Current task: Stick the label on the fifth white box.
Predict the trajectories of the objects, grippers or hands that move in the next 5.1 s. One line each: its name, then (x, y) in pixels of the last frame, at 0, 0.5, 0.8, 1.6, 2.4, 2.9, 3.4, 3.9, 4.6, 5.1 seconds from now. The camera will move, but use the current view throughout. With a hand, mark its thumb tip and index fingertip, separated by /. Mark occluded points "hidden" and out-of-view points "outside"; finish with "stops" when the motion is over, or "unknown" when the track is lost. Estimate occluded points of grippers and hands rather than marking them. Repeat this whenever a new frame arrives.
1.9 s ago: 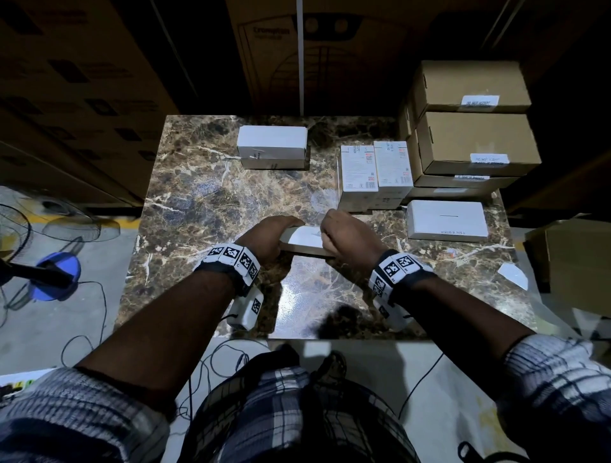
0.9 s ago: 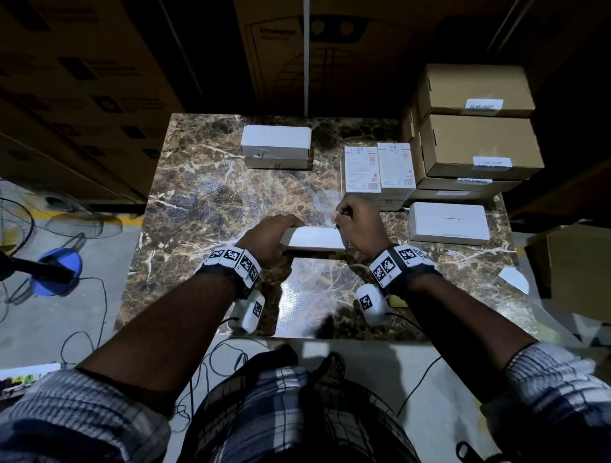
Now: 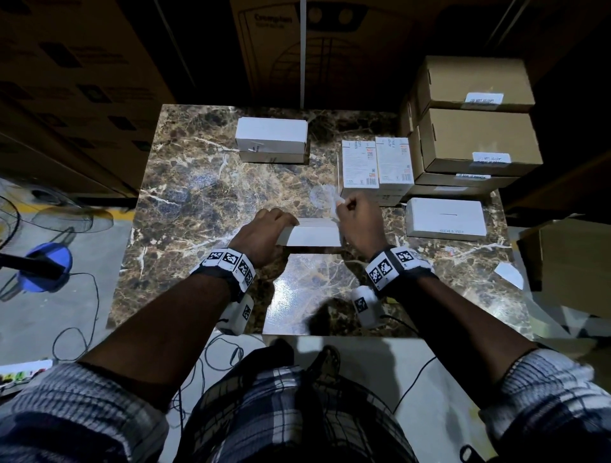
printed seal label: (334, 202) (305, 224) (317, 197) (304, 250) (312, 260) stops
left hand: (282, 250)/(294, 224) (290, 248)/(291, 227) (288, 244)/(295, 234) (296, 239)/(293, 251) (302, 251)/(303, 250) (302, 255)/(298, 256) (300, 252)/(297, 256) (295, 247)/(296, 253) (295, 252)/(294, 259) (300, 251)/(291, 257)
right hand: (341, 202)/(344, 209) (307, 226)/(313, 226) (318, 201)/(322, 204) (308, 249)/(320, 245) (322, 252)/(325, 248) (325, 258)/(325, 255) (320, 252)/(324, 253) (320, 251)/(328, 248) stops

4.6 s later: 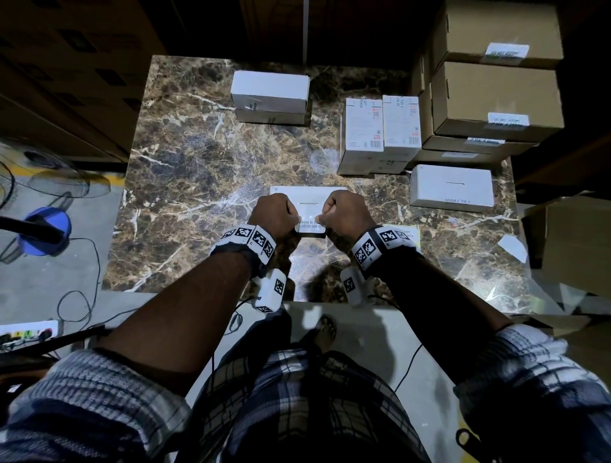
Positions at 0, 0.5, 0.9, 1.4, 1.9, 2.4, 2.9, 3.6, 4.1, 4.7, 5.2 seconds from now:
white cardboard box: (308, 203) (308, 203) (310, 204) (309, 204) (309, 206) (311, 207) (308, 214) (301, 204) (299, 201) (287, 202) (288, 203)
printed seal label: (309, 226) (310, 226) (305, 225) (309, 226) (310, 225) (310, 225) (307, 206) (304, 194) (301, 192) (287, 193) (286, 193)
left hand: (292, 218)/(291, 225) (298, 218)/(288, 223) (296, 218)/(289, 214) (294, 218)/(287, 211) (296, 215)/(286, 210) (290, 226)/(287, 193) (280, 207)/(279, 198) (276, 193)/(280, 188) (278, 189)/(280, 187) (275, 194)/(280, 190) (273, 198)/(280, 193)
right hand: (319, 219)/(327, 216) (319, 220)/(331, 216) (303, 217)/(331, 209) (319, 215)/(335, 211) (326, 223)/(337, 212) (330, 228)/(334, 196) (330, 210)/(331, 199) (311, 186)/(311, 186) (313, 186)/(310, 186) (288, 187)/(288, 191) (294, 191)/(294, 193)

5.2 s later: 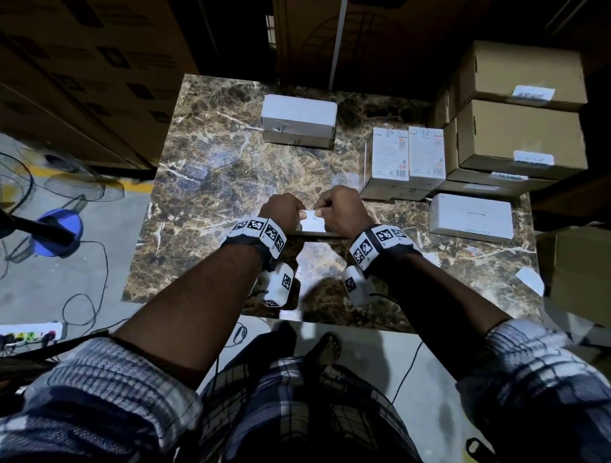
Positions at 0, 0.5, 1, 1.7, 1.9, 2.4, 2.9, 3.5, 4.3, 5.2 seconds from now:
white cardboard box: (312, 225) (312, 225) (312, 225) (318, 225) (309, 226) (314, 224) (321, 224) (320, 225) (341, 228) (474, 212)
printed seal label: (310, 215) (311, 215) (312, 215) (320, 216) (307, 216) (315, 215) (322, 215) (324, 216) (345, 221) (491, 234)
left hand: (298, 219)/(304, 214) (298, 222)/(303, 214) (293, 226)/(302, 214) (297, 217)/(302, 211) (294, 222)/(302, 216) (299, 215)/(303, 212) (295, 220)/(302, 213) (294, 219)/(301, 213) (315, 219)/(309, 221) (457, 222)/(455, 208)
right hand: (319, 213)/(318, 216) (326, 219)/(317, 219) (312, 225)/(318, 219) (336, 215)/(328, 215) (308, 217)/(310, 217) (325, 217)/(326, 217) (335, 219)/(337, 219) (332, 221)/(338, 218) (361, 238)/(373, 218) (512, 238)/(525, 231)

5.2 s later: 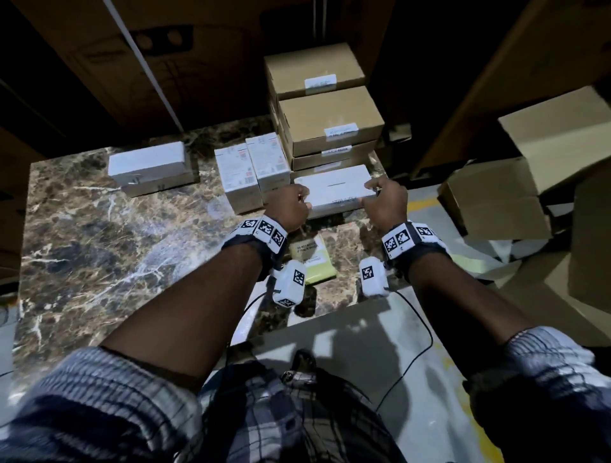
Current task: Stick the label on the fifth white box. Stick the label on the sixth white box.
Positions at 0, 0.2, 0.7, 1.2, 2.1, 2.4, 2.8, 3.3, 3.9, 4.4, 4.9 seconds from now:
white cardboard box: (148, 163) (148, 163) (148, 163) (148, 163) (146, 160) (146, 164) (141, 185) (158, 206) (166, 204) (217, 251) (227, 252)
white cardboard box: (158, 184) (158, 184) (158, 184) (158, 184) (145, 180) (143, 183) (141, 204) (164, 229) stops
printed seal label: hidden hidden hidden hidden hidden hidden hidden hidden hidden (206, 243) (229, 243)
left hand: (308, 203)/(306, 192) (309, 203)/(308, 188) (310, 208)/(311, 186) (268, 201)/(272, 185) (119, 184)/(114, 167) (108, 182)/(113, 162) (117, 212)/(111, 183) (141, 224)/(120, 200) (140, 218)/(124, 192) (189, 243)/(185, 218) (239, 282)/(208, 240)
right hand: (360, 198)/(368, 189) (362, 195)/(369, 186) (361, 194)/(367, 184) (312, 178)/(317, 170) (165, 179)/(168, 158) (170, 183)/(167, 155) (179, 194)/(165, 169) (184, 216)/(180, 193) (189, 205)/(188, 183) (217, 259)/(220, 238) (221, 264)/(233, 251)

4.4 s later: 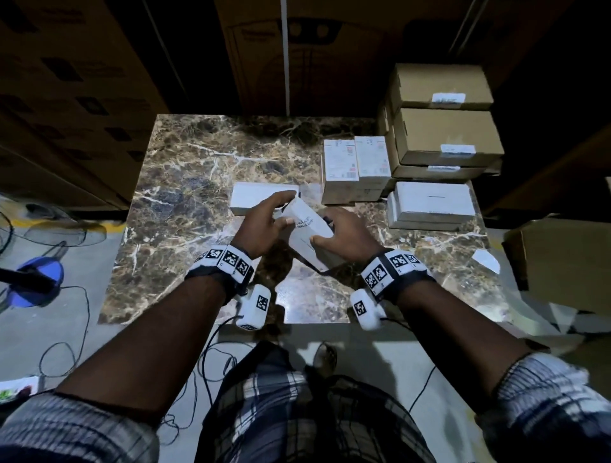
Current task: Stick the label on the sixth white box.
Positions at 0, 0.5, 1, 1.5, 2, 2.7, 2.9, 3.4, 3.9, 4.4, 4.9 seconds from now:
white cardboard box: (310, 232) (316, 236) (312, 247) (313, 252) (315, 255) stops
printed seal label: (304, 222) (321, 228) (319, 230) (323, 232) (325, 238) stops
left hand: (291, 217)/(293, 194) (323, 266)/(301, 220) (319, 264)/(299, 227) (316, 265)/(304, 232) (316, 268)/(308, 233) stops
right hand: (310, 239)/(314, 221) (310, 245)/(321, 236) (321, 242)/(326, 222) (322, 237)/(330, 231) (331, 234)/(336, 236) (330, 241)/(330, 233) (328, 240)/(330, 236) (335, 235)/(335, 241) (329, 244)/(333, 244) (331, 241)/(333, 241) (328, 244)/(338, 256)

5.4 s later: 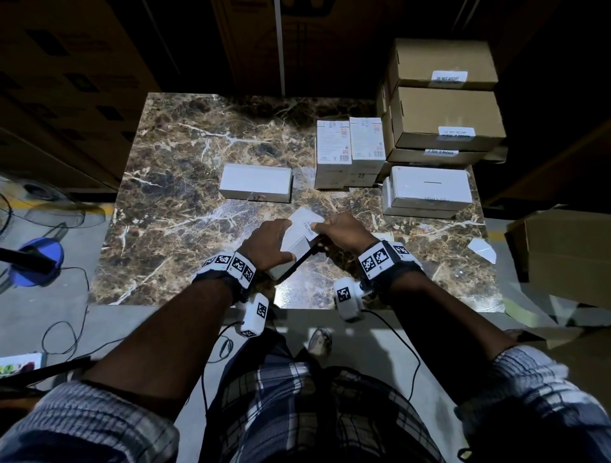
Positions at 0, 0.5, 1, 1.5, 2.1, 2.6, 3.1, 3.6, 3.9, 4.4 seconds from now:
white cardboard box: (296, 242) (296, 232) (298, 238) (298, 235) (287, 232) stops
printed seal label: (310, 230) (311, 231) (316, 241) (319, 241) (298, 247) (295, 255) (291, 252) stops
left hand: (295, 257)/(288, 222) (294, 256)/(288, 216) (290, 266)/(293, 227) (285, 258)/(293, 226) (288, 239)/(287, 238) (279, 248)/(279, 254) (276, 247)/(276, 253) stops
right hand: (313, 225)/(320, 240) (316, 234)/(322, 237) (319, 240)/(324, 244) (325, 239)/(331, 237) (307, 240)/(309, 242) (303, 250)/(306, 251) (298, 246)/(305, 249) stops

